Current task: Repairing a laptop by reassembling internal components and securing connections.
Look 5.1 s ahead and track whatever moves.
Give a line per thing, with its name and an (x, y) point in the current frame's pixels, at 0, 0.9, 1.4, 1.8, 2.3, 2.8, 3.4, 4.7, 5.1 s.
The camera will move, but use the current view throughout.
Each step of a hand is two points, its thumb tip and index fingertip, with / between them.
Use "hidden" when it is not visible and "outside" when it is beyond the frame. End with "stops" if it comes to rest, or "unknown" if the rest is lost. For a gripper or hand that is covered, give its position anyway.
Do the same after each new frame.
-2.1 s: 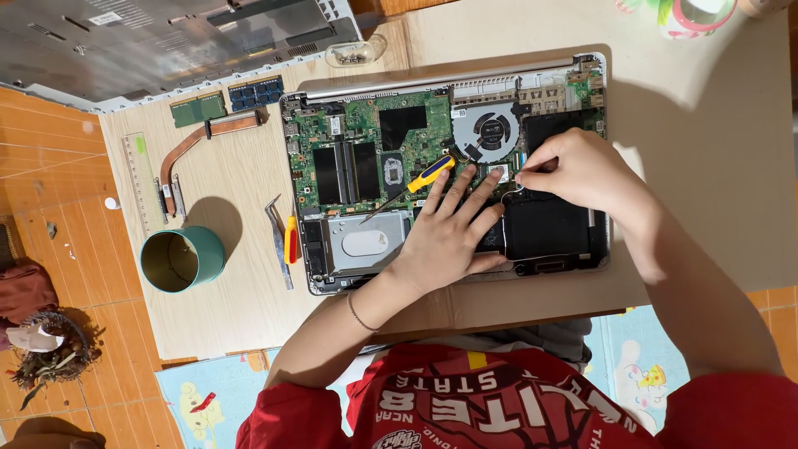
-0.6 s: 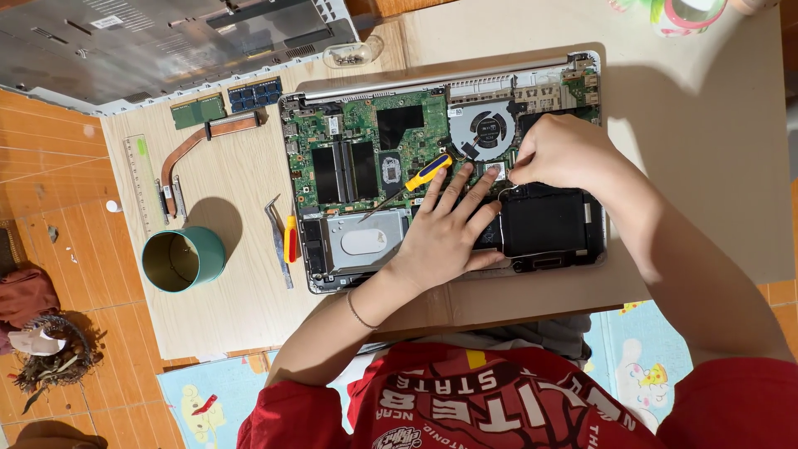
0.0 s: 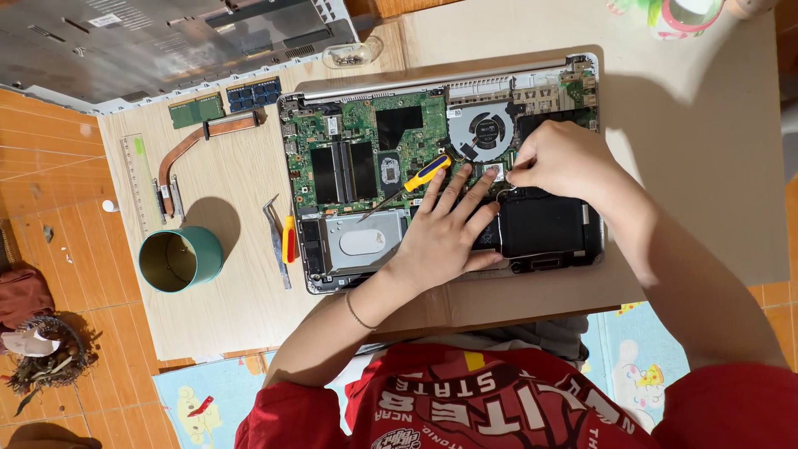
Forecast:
black L-shaped speaker module: (559, 261) (559, 261) (559, 261) (559, 261) (559, 261) (559, 261) (575, 259) (587, 301) (574, 280)
thin white antenna cable: (501, 195) (501, 195) (501, 195) (501, 195) (501, 195) (501, 195) hidden (517, 228) (493, 226)
thin black antenna cable: (536, 191) (557, 177) (540, 186) (546, 193) (546, 193) (571, 189) (622, 181) hidden (546, 233)
left hand: (500, 256)/(493, 203) (501, 257)/(494, 206) (502, 256)/(501, 190) (501, 254)/(501, 190) (509, 173)/(540, 151) (541, 187)/(548, 186) (616, 187)/(620, 181) (512, 279)/(516, 227) (508, 282)/(521, 259)
right hand: (514, 181)/(518, 172) (542, 160)/(542, 149) (522, 182)/(534, 173) (621, 198)/(624, 186) (568, 227)/(571, 194) (574, 224)/(591, 190) (589, 207)/(594, 188) (572, 323)/(575, 303) (586, 248)/(582, 231)

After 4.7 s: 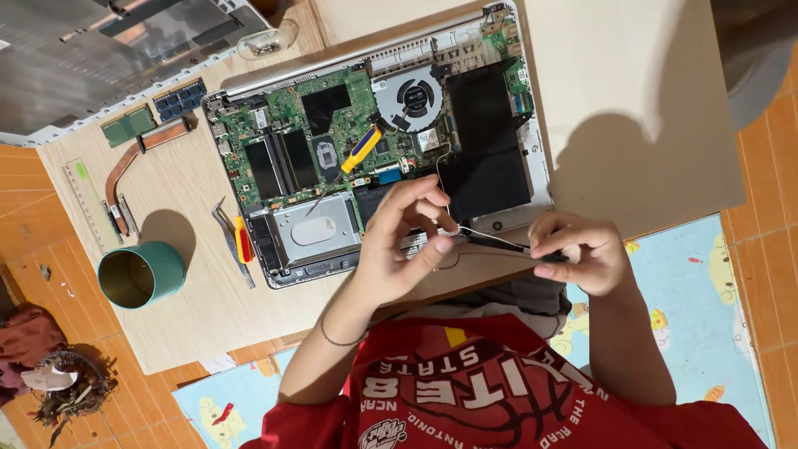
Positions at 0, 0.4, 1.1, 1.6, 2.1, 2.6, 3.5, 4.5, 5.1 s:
black L-shaped speaker module: (530, 251) (526, 231) (526, 230) (496, 249) (398, 246) (378, 242) (378, 231) (383, 226) (382, 225)
thin white antenna cable: (443, 187) (442, 191) (441, 187) (444, 190) (440, 205) (445, 195) (447, 188) (448, 185) (444, 182)
left hand: (450, 241)/(438, 186) (467, 245)/(477, 219) (487, 243)/(493, 229) (462, 251)/(484, 236) (423, 273)/(414, 248) (374, 237)/(361, 220) (378, 221)/(367, 208) (403, 243)/(402, 221) (403, 242)/(404, 224)
right hand: (538, 275)/(535, 255) (542, 196)/(535, 179) (523, 247)/(523, 210) (523, 271)/(510, 260) (433, 285)/(423, 262) (433, 251)/(429, 230) (436, 246)/(428, 221) (439, 239)/(429, 222) (430, 227)/(427, 220)

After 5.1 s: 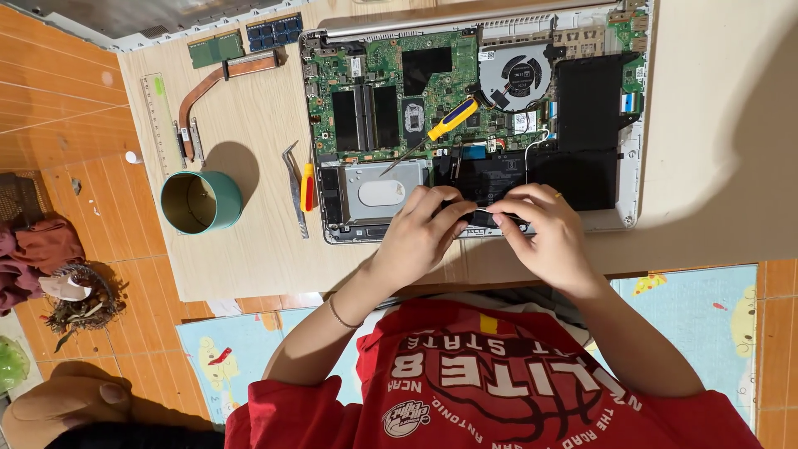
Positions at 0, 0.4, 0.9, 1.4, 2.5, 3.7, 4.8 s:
left hand: (466, 225)/(472, 207) (464, 227)/(476, 209) (463, 226)/(475, 208) (450, 236)/(474, 205) (453, 233)/(477, 206) (456, 229)/(476, 205) (454, 225)/(475, 204)

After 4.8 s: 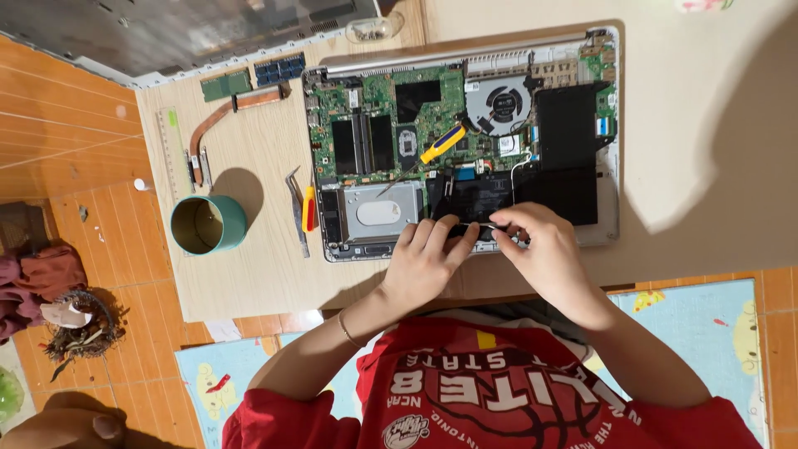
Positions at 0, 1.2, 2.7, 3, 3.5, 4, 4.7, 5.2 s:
right hand: (495, 230)/(495, 215) (512, 241)/(491, 225) (523, 242)/(512, 224) (521, 247)/(515, 228) (507, 245)/(506, 229) (513, 227)/(513, 222) (527, 239)/(507, 233) (517, 238)/(510, 234)

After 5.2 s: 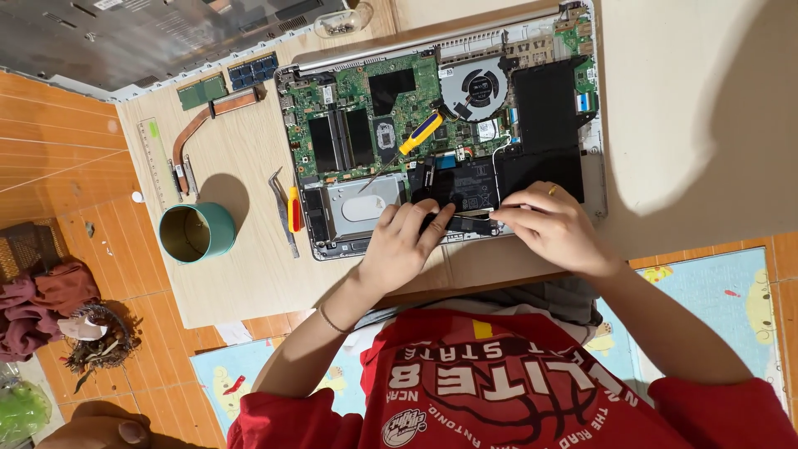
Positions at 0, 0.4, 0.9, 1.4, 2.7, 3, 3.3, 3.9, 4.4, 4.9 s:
black L-shaped speaker module: (439, 212) (438, 206) (469, 209) (555, 197) (565, 214) (547, 210) (554, 214) stops
thin white antenna cable: (496, 182) (496, 181) (512, 192) (524, 177) (532, 170) (538, 162) (530, 165) (524, 167) (530, 176) (528, 174)
left hand: (433, 232)/(449, 203) (444, 227)/(450, 200) (469, 238)/(479, 218) (503, 232)/(513, 209) (508, 239)/(531, 211) (499, 231)/(504, 208) (481, 239)/(504, 212) (467, 231)/(482, 207) (493, 243)/(507, 213) (482, 239)/(496, 221)
right hand: (504, 221)/(496, 218) (480, 244)/(493, 214) (489, 223)/(501, 218) (512, 226)/(519, 223) (576, 193)/(594, 167) (545, 208)/(562, 184) (527, 216)/(546, 183) (527, 227)/(522, 209) (526, 225)/(520, 209) (528, 231)/(520, 215)

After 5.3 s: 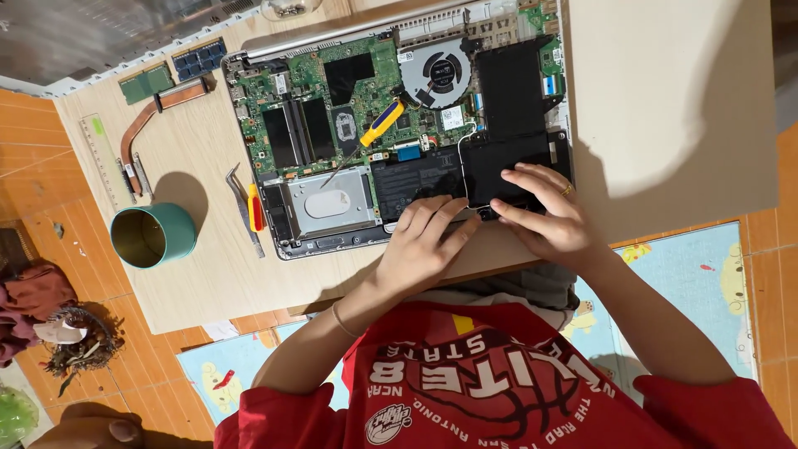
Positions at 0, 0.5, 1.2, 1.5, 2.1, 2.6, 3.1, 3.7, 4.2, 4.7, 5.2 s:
thin white antenna cable: (463, 172) (468, 174) (493, 178) stops
thin black antenna cable: hidden hidden hidden hidden (541, 135) (540, 133) (529, 130) (529, 128) (524, 133) (524, 136) (519, 138)
left hand: (459, 238)/(476, 216) (462, 238)/(483, 215) (481, 238)/(497, 210) (483, 240)/(500, 213) (511, 134)/(536, 109) (503, 155)/(500, 148) (499, 140)/(504, 132) (502, 144)/(500, 139) (502, 141)/(508, 131) (498, 153)/(497, 148) (493, 144)/(497, 138)
right hand: (501, 218)/(492, 204) (506, 219)/(500, 196) (524, 206)/(562, 161) (535, 200)/(560, 161) (536, 178)/(562, 138) (536, 176)/(558, 129) (538, 173)/(543, 136) (544, 171)/(539, 135) (547, 173)/(533, 137) (546, 177)/(533, 138) (537, 183)/(520, 143)

